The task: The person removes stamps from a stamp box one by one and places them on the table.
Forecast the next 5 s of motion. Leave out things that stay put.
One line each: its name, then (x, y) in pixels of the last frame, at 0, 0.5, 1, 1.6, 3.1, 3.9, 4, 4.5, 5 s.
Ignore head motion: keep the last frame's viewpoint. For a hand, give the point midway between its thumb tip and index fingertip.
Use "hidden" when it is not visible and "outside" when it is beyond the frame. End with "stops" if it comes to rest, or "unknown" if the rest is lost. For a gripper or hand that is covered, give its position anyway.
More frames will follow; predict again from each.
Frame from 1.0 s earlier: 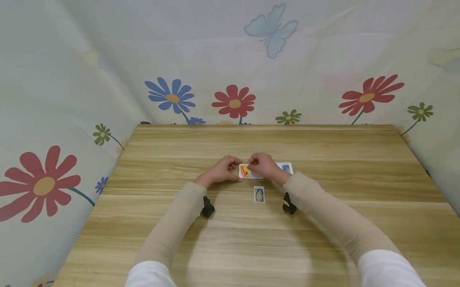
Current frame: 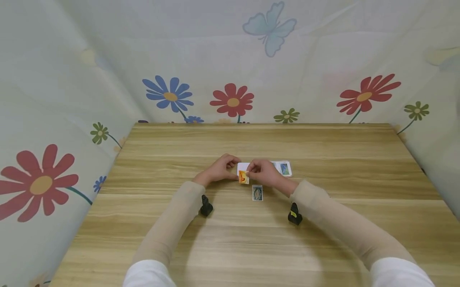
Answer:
orange and yellow stamp: (244, 177) (241, 185) (241, 193) stops
right hand: (243, 173) (240, 181) (239, 188) (240, 187) (243, 184) (246, 169) (246, 168) (251, 155) (249, 150)

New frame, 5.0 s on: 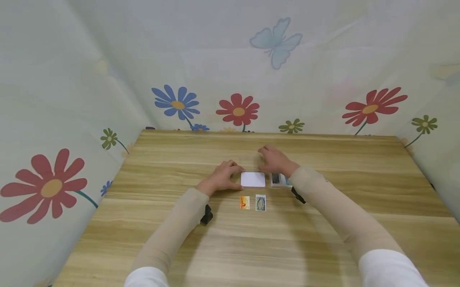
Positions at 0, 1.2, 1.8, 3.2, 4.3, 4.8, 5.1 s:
clear plastic box lid: (253, 160) (253, 160) (253, 162) (253, 168) (253, 177) stops
right hand: (254, 158) (255, 162) (256, 162) (255, 168) (255, 178) stops

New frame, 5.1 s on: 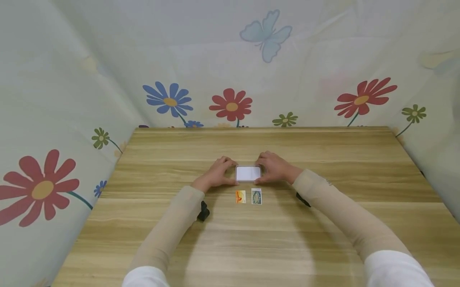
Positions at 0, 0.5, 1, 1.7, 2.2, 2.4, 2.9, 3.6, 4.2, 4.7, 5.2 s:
left hand: (234, 173) (236, 173) (236, 173) (236, 173) (236, 174) (236, 174) (236, 172) (245, 167) (258, 168) (265, 170) (267, 171)
right hand: (251, 174) (250, 174) (251, 174) (251, 175) (251, 175) (251, 174) (249, 172) (265, 161) (276, 164) (277, 168) (277, 170)

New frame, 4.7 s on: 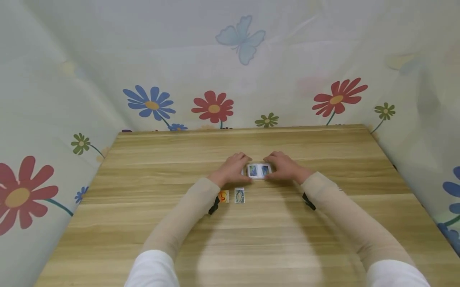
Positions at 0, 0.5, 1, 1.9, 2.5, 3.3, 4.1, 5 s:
clear plastic box lid: (259, 171) (260, 170) (260, 171) (259, 171) (260, 171) (260, 171) (260, 171) (258, 157)
left hand: (248, 169) (250, 171) (250, 172) (249, 171) (249, 172) (250, 173) (249, 173) (247, 158)
right hand: (259, 167) (259, 170) (259, 171) (259, 171) (261, 172) (261, 172) (260, 171) (259, 157)

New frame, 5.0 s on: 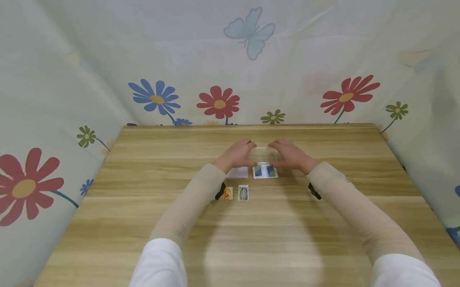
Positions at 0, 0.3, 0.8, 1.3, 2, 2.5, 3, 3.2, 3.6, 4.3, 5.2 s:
left hand: (252, 156) (253, 152) (253, 154) (253, 155) (254, 154) (257, 168) (254, 173) stops
right hand: (264, 155) (265, 151) (265, 153) (266, 152) (266, 151) (261, 166) (262, 172) (263, 172) (265, 172) (267, 168) (267, 167)

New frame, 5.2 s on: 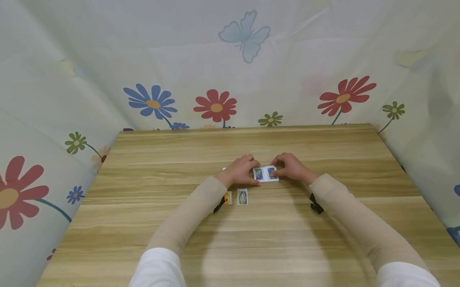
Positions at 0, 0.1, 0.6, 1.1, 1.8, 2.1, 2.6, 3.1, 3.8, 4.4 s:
blue and green landscape stamp: (272, 172) (272, 172) (272, 172) (272, 173) (273, 174) (273, 174) (273, 176) (268, 186) (264, 195) (262, 195)
right hand: (266, 170) (266, 169) (266, 169) (268, 166) (270, 166) (271, 166) (271, 167) (267, 176) (263, 187) (260, 187)

